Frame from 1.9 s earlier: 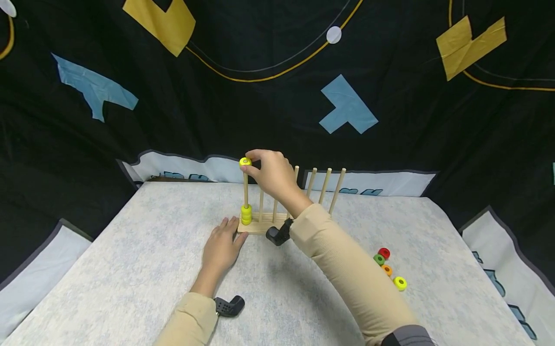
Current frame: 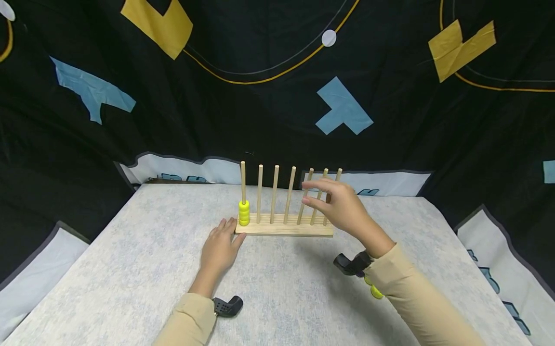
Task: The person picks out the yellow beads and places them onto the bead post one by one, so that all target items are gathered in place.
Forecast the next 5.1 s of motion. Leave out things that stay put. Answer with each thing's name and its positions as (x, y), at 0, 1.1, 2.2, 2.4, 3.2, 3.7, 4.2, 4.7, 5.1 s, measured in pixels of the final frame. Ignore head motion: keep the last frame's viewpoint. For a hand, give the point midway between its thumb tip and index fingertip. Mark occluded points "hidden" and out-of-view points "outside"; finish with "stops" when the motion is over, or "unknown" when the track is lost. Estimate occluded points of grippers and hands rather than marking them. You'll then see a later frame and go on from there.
yellow bead: hidden (366, 261) (362, 258) (360, 256) (359, 249) (338, 232) (306, 216) (274, 197) (257, 177)
right hand: (295, 195) (375, 239) (355, 255) (354, 254) (350, 247) (329, 232) (298, 218) (267, 198) (251, 177)

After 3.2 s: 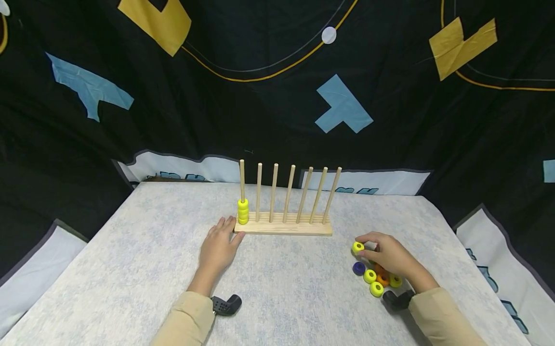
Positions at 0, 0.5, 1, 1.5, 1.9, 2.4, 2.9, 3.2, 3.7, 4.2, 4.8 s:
yellow bead: (358, 248) (337, 231) (305, 215) (274, 195) (256, 175) (244, 158) (242, 158) (242, 161) (242, 164) (243, 197) (243, 197)
right hand: (349, 246) (328, 231) (297, 217) (266, 197) (250, 176) (239, 159) (236, 159) (235, 161) (236, 163) (246, 162) (278, 178)

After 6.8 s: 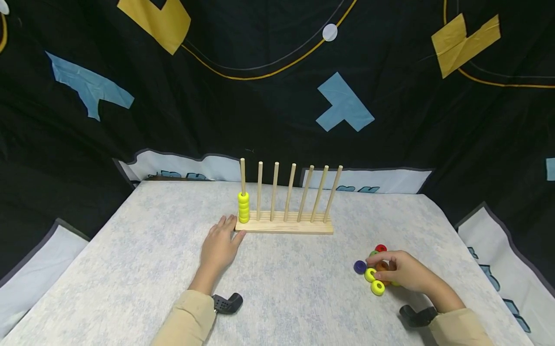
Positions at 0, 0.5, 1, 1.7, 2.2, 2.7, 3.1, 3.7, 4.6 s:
yellow bead: (370, 275) (370, 274) (368, 266) (368, 256) (347, 234) (315, 222) (293, 211) (265, 186) (246, 156)
right hand: (361, 268) (362, 269) (359, 262) (356, 254) (337, 235) (307, 223) (284, 214) (257, 188) (239, 156)

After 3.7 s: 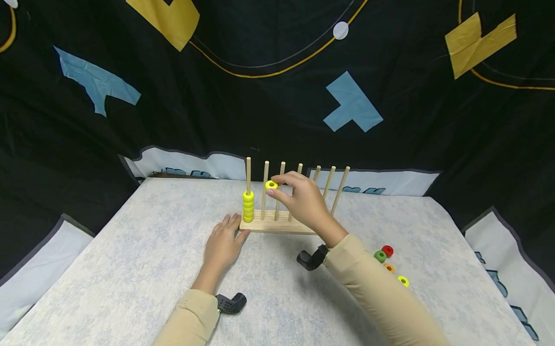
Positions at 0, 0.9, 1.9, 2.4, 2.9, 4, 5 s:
yellow bead: (271, 185) (252, 156) (249, 156) (249, 163) (249, 189) stops
right hand: (263, 187) (246, 155) (242, 155) (241, 163) (243, 163) (307, 185) (360, 247)

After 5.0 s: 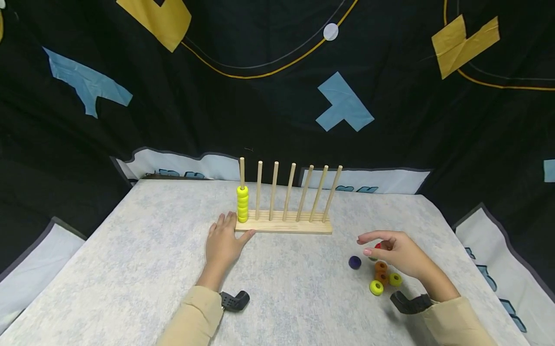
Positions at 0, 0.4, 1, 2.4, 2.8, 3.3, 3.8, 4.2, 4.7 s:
yellow bead: (376, 287) (376, 287) (376, 286) (334, 244) (318, 225) (303, 194) (290, 170) (273, 162) (250, 157)
right hand: (353, 245) (362, 269) (362, 286) (322, 244) (306, 227) (292, 195) (279, 169) (263, 161) (240, 158)

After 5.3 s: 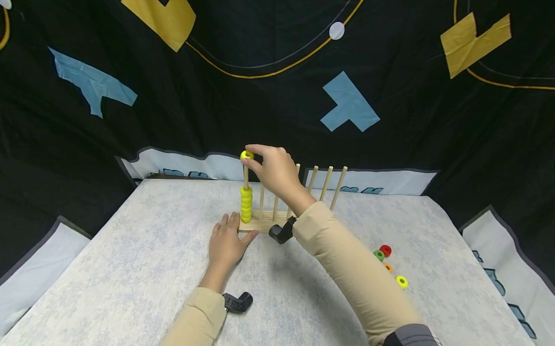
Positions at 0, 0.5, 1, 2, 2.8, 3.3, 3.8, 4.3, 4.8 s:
yellow bead: (246, 156) (245, 158) (246, 183) stops
yellow bead: (401, 282) (401, 282) (401, 282) (401, 282) (401, 282) (401, 282) (402, 282) (399, 274) (391, 255)
right hand: (238, 155) (237, 157) (240, 159) (313, 181) (375, 229) (389, 270) (390, 281) (387, 273) (380, 253)

